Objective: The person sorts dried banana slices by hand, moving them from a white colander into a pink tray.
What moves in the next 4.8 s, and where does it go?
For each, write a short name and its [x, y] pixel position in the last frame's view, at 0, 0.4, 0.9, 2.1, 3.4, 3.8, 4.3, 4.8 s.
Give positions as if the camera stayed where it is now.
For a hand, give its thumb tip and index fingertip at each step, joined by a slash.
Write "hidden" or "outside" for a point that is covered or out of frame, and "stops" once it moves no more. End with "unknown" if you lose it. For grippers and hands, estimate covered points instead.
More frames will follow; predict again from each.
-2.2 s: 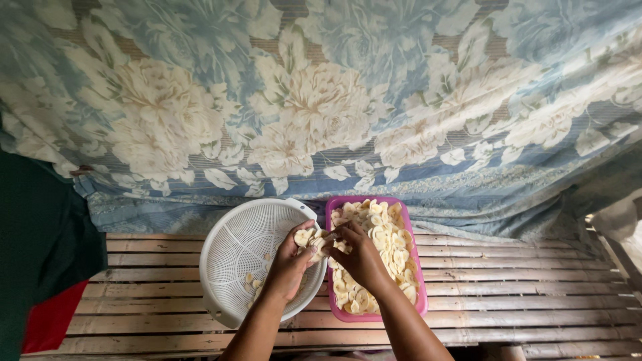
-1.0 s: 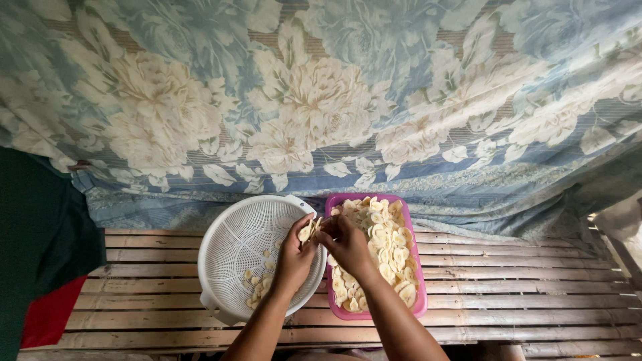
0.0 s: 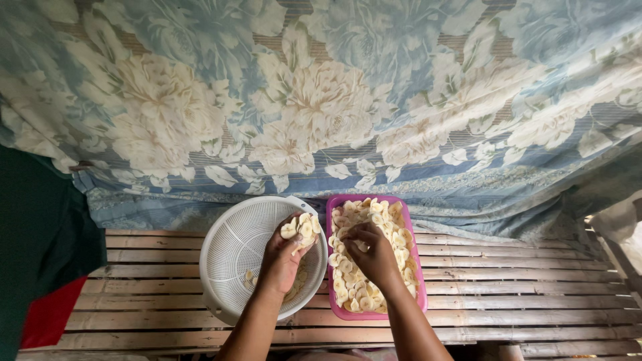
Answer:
handful of banana slices: [303, 230] [314, 235] [310, 228] [318, 231] [324, 232] [322, 232] [319, 226] [323, 233]
left hand: [300, 235]/[301, 214] [320, 240]/[317, 220] [306, 236]/[308, 214] [326, 231]/[329, 217] [336, 236]/[337, 222] [327, 233]/[330, 219] [325, 229]/[324, 215] [336, 233]/[333, 218]
right hand: [344, 242]/[343, 236] [321, 239]/[325, 227] [362, 232]/[356, 223] [340, 240]/[342, 230] [347, 234]/[349, 219] [368, 223]/[364, 225] [349, 235]/[352, 230] [335, 229]/[345, 220]

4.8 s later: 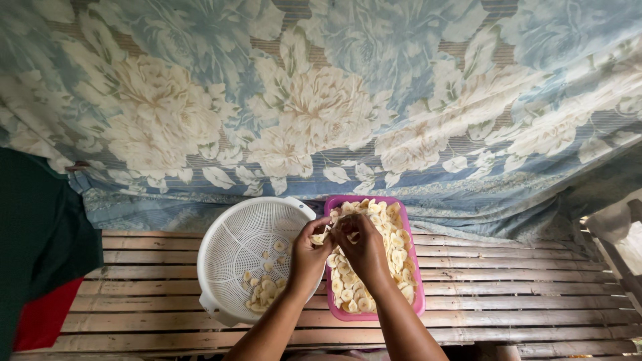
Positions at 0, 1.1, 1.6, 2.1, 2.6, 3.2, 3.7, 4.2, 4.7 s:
left hand: [334, 235]/[331, 220] [319, 229]/[318, 218] [329, 229]/[331, 223] [313, 219]/[333, 212] [329, 245]/[341, 228] [314, 228]/[325, 205] [328, 241]/[326, 201] [323, 234]/[320, 201] [324, 236]/[319, 203]
right hand: [333, 232]/[343, 223] [345, 235]/[346, 228] [345, 230]/[342, 219] [332, 234]/[331, 214] [336, 230]/[338, 224] [363, 236]/[364, 230] [327, 233]/[333, 222] [329, 237]/[327, 224] [329, 236]/[328, 225]

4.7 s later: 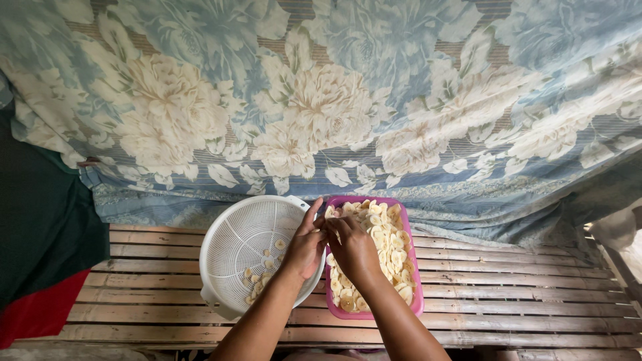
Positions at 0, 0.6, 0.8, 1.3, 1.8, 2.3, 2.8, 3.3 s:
handful of banana slices: [323, 227] [327, 224] [326, 225] [328, 226] [335, 220] [340, 211] [335, 211] [335, 215]
left hand: [325, 233]/[321, 201] [321, 232]/[321, 207] [325, 229]/[328, 211] [328, 223]/[334, 216] [334, 218]/[337, 211] [339, 208]/[342, 203] [334, 203]/[339, 202] [334, 201]/[347, 202]
right hand: [330, 233]/[329, 222] [349, 221]/[348, 213] [358, 219]/[357, 210] [368, 221]/[362, 215] [352, 226]/[352, 220] [354, 217]/[360, 218] [370, 216]/[373, 222] [339, 227]/[340, 216]

